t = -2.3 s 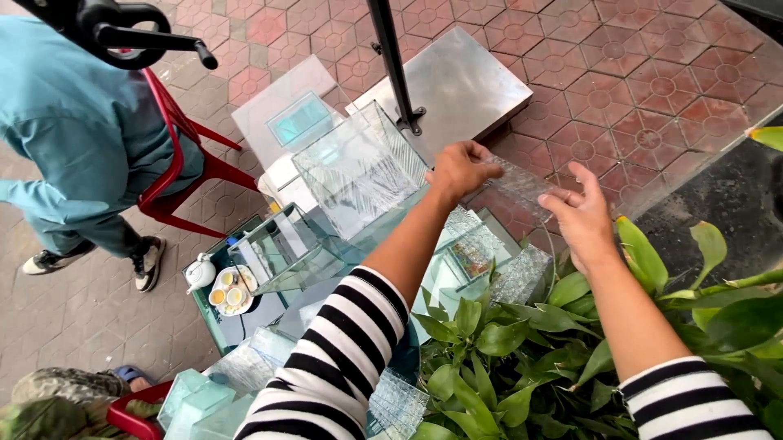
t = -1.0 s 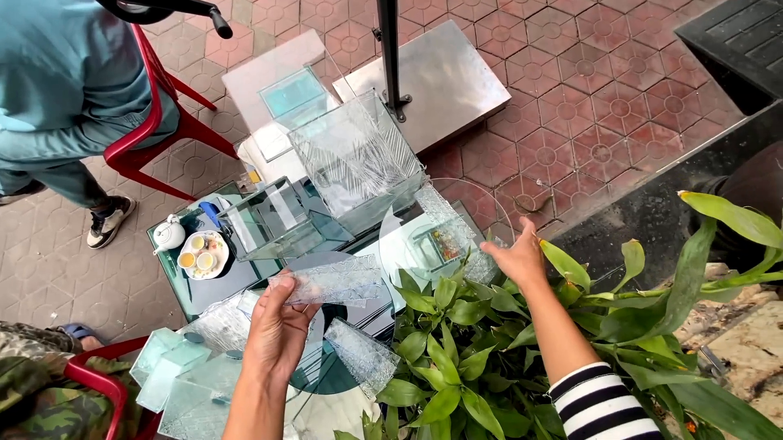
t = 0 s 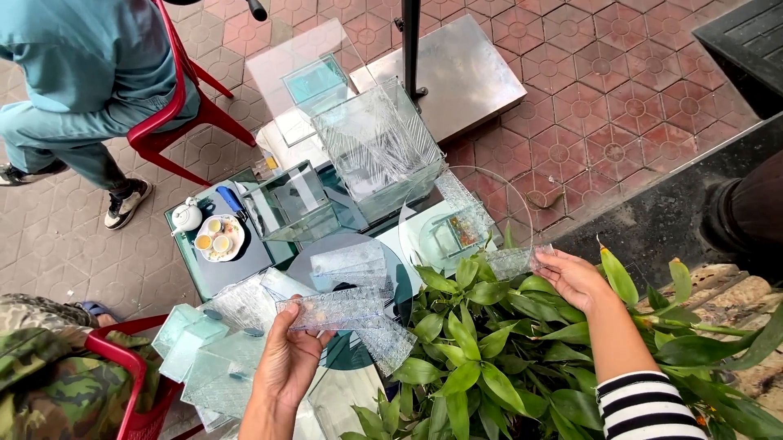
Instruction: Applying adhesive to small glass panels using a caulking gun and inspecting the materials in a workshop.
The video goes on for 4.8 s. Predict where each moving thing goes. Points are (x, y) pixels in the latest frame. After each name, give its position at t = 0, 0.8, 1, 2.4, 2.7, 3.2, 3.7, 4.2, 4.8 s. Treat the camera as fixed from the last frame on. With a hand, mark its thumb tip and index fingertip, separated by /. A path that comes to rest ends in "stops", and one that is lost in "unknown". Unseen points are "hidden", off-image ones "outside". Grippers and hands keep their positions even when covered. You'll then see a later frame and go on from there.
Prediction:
small textured glass panel: (333, 310) (248, 425) outside outside outside outside outside outside outside
small textured glass panel: (515, 262) (594, 230) (542, 319) hidden hidden hidden outside outside outside
left hand: (297, 305)/(299, 298) (191, 438)/(195, 426) outside outside outside unknown
right hand: (537, 257)/(535, 250) (625, 231)/(638, 237) (580, 321)/(596, 335) unknown

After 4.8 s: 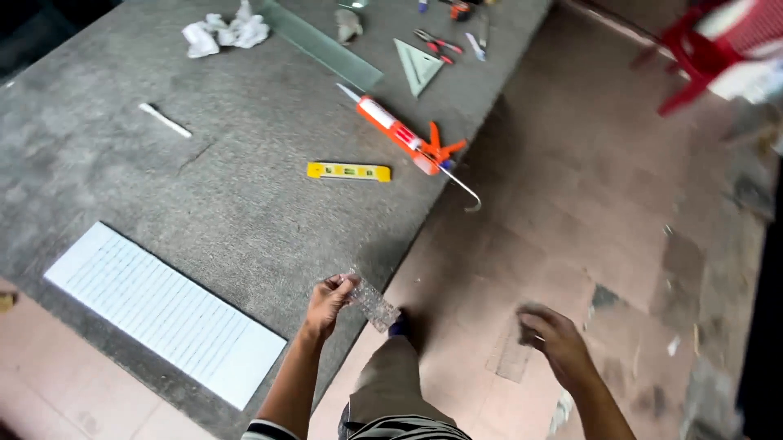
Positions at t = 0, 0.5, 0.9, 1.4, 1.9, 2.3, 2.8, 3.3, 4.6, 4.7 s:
small textured glass panel: (372, 302) (360, 270) (355, 263) (352, 247) (337, 265) (335, 261) (336, 253) (343, 260) stops
small textured glass panel: (514, 348) (409, 246) (393, 235) (389, 233) (369, 221) stops
orange caulking gun: (399, 133) (399, 133) (399, 133) (399, 133) (399, 133) (403, 137) (407, 140) (461, 169) (440, 204) (440, 204)
left hand: (357, 279)/(359, 282) (352, 247)/(351, 253) (355, 238)/(340, 241) (356, 236)/(330, 231) (343, 256)/(310, 254) (350, 222)/(333, 208) (368, 239)/(348, 219) (404, 254)/(379, 234) (404, 263)/(382, 237) (405, 262)/(382, 237)
right hand: (523, 318)/(516, 310) (389, 231)/(394, 231) (376, 215)/(377, 218) (378, 206)/(371, 201) (362, 194)/(348, 180) (461, 160)/(437, 136) (457, 147)/(442, 139) (514, 177)/(500, 177) (490, 210)/(479, 211) (489, 210)/(465, 195)

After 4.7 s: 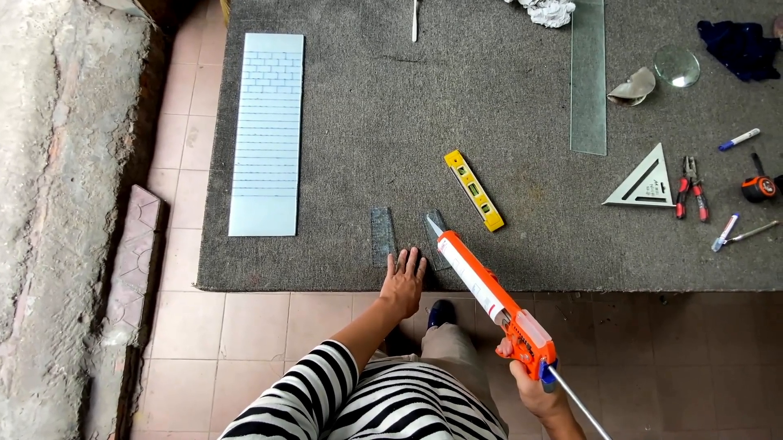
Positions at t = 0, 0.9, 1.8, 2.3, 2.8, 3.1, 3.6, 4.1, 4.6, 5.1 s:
orange caulking gun: (492, 297) (553, 325) (519, 340) (517, 339) (518, 340) (519, 341) (509, 339) (527, 325) (557, 251) (562, 221)
left hand: (414, 294)/(425, 259) (414, 292)/(425, 260) (411, 292)/(424, 260) (410, 292)/(424, 259) (409, 292)/(424, 260) (410, 292)/(425, 260) (415, 295)/(425, 259) (423, 300)/(427, 260) (413, 291)/(428, 259) (420, 275)/(431, 253)
right hand: (513, 356)/(512, 320) (572, 401)/(562, 389) (541, 410)/(532, 401) (537, 412)/(527, 401) (538, 411)/(530, 403) (540, 413)/(531, 403) (551, 416)/(531, 397) (555, 404)/(558, 375) (566, 313)/(577, 300) (588, 271)/(579, 264)

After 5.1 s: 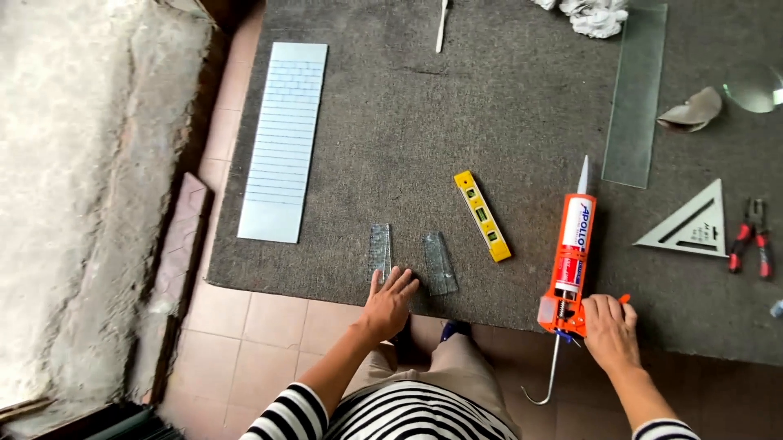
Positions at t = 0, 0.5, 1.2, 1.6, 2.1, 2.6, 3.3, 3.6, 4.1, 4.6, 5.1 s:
small textured glass panel: (380, 252) (377, 257) (377, 291) (386, 308) (437, 271) stops
left hand: (400, 303)/(417, 280) (360, 241)/(370, 214) (354, 271)/(363, 257) (362, 279)/(367, 272) (404, 243)/(421, 238) (401, 234)/(426, 234) (401, 233)/(421, 234) (405, 233)/(422, 234) (417, 241)/(421, 234) stops
right hand: (595, 320)/(586, 310) (578, 344)/(576, 323) (377, 317)/(381, 316) (387, 332)/(392, 326) (447, 295)/(457, 281) (457, 286)/(465, 274) stops

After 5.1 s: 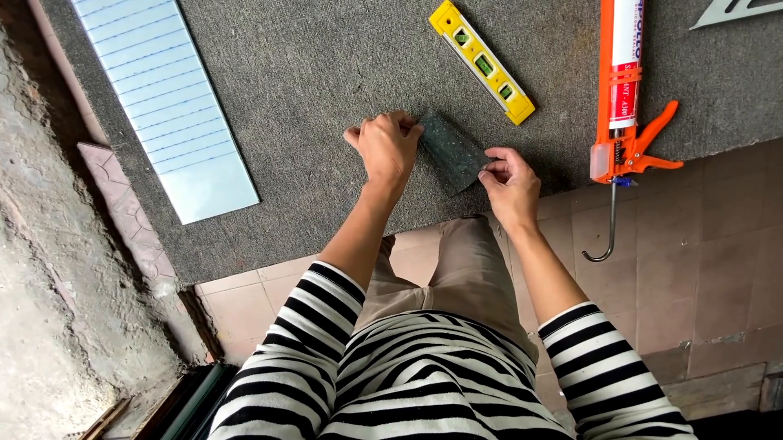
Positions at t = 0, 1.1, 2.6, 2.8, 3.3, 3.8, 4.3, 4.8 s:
right hand: (483, 176)/(486, 154) (484, 175)/(487, 153) (488, 172)/(490, 151) (478, 176)/(477, 156) (466, 176)/(459, 155) (459, 174)/(453, 150) (485, 168)/(480, 150) (451, 163)/(456, 127)

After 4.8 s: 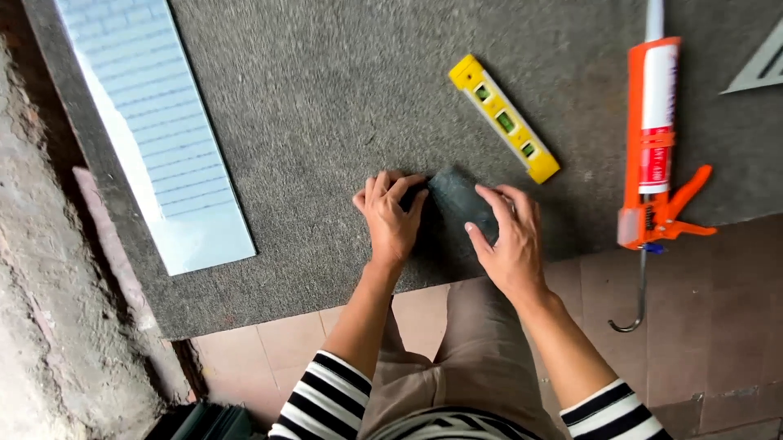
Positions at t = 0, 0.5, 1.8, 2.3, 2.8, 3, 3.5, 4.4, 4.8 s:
right hand: (470, 225)/(478, 187) (451, 202)/(456, 169) (486, 244)/(502, 209) (489, 242)/(502, 212) (491, 242)/(504, 210) (492, 243)/(504, 211) (491, 245)/(510, 208) (469, 240)/(472, 207) (478, 246)/(484, 213)

